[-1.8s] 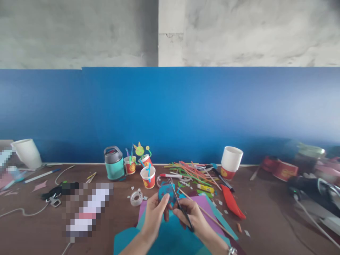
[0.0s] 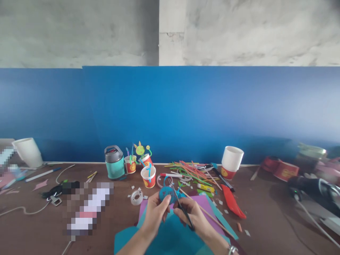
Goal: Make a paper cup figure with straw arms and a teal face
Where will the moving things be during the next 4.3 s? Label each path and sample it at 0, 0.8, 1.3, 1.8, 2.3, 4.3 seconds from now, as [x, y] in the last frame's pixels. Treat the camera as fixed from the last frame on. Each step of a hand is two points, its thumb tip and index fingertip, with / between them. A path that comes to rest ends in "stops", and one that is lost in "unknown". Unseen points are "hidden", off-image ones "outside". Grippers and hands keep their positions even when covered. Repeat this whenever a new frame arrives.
black-handled scissors: [180, 205] [180, 205] [182, 206] [189, 197] [184, 200] [179, 208]
teal paper scrap with red drawings: [180, 194] [179, 194] [177, 196] [176, 192] [177, 194] [164, 190]
left hand: [171, 194]/[168, 205] [170, 194]/[166, 205] [169, 193]/[164, 203] [166, 203]/[169, 200] [171, 205]/[178, 197] [165, 205]/[166, 196]
right hand: [172, 211]/[175, 212] [172, 210]/[176, 213] [173, 208]/[178, 211] [185, 197]/[186, 192] [182, 207]/[178, 194] [172, 209]/[168, 208]

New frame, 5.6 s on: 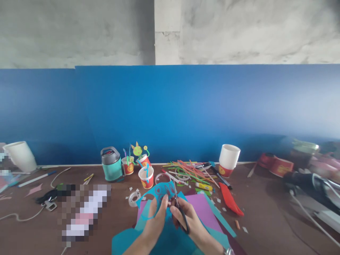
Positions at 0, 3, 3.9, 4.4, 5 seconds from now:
black-handled scissors: [178, 205] [176, 207] [177, 206] [188, 197] [175, 210]
teal paper scrap with red drawings: [163, 191] hidden [156, 190] [175, 189] [165, 179]
right hand: [171, 207]/[172, 212] [168, 212]/[171, 215] [169, 207]/[174, 214] [180, 196]/[180, 202] [169, 218]/[169, 217]

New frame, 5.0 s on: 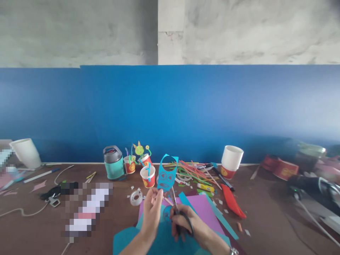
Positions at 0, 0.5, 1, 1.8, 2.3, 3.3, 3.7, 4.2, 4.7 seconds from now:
teal paper scrap with red drawings: [166, 178] [168, 181] [174, 185] [175, 185] [175, 185] [177, 188] stops
left hand: [163, 190]/[161, 197] [165, 190]/[163, 198] [168, 194]/[167, 202] stops

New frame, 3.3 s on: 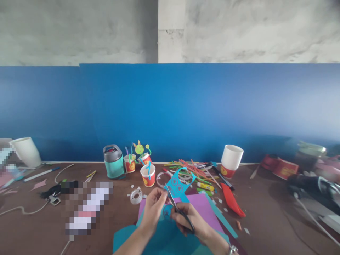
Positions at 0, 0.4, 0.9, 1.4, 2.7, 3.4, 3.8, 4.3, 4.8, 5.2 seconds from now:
teal paper scrap with red drawings: [177, 187] [177, 187] [177, 186] [177, 186] [179, 189] [179, 192] stops

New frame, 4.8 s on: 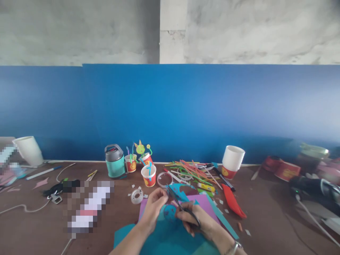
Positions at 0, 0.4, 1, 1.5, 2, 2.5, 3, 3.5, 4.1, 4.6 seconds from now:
black-handled scissors: [180, 206] [179, 208] [178, 208] [178, 208] [180, 209] [182, 209] [187, 202] [188, 198] [183, 205] [177, 211]
teal paper scrap with red drawings: [177, 193] [178, 194] [178, 194] [178, 194] [178, 195] [177, 196] [178, 187] [177, 197] [163, 186] [168, 186]
left hand: [169, 196]/[166, 199] [170, 198]/[167, 201] [172, 199]/[168, 203] [171, 198]/[168, 202] [170, 199]/[167, 202] [169, 198]/[166, 201] [167, 196]/[173, 197] [177, 200]/[174, 203] [168, 191]/[165, 196] [169, 192]/[165, 206]
right hand: [175, 213]/[177, 217] [172, 215]/[174, 217] [170, 216]/[174, 217] [171, 214]/[175, 217] [174, 215]/[179, 219] [175, 217]/[180, 221] [176, 202]/[182, 204] [180, 200]/[183, 203] [177, 210]/[177, 207] [168, 214]/[169, 216]

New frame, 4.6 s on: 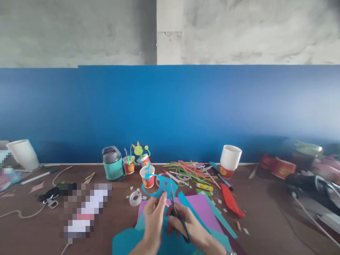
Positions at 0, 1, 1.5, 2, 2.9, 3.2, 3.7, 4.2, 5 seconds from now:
left hand: [167, 193]/[163, 207] [170, 196]/[171, 200] [172, 197]/[171, 205] [173, 196]/[171, 207] [171, 196]/[173, 200] [170, 196]/[171, 201] stops
right hand: [166, 216]/[168, 217] [168, 211]/[171, 216] [169, 209]/[171, 215] [169, 207]/[170, 215] [170, 207]/[173, 216] [170, 206]/[174, 216] [170, 205]/[174, 216] [168, 208]/[172, 217] [168, 207]/[174, 216]

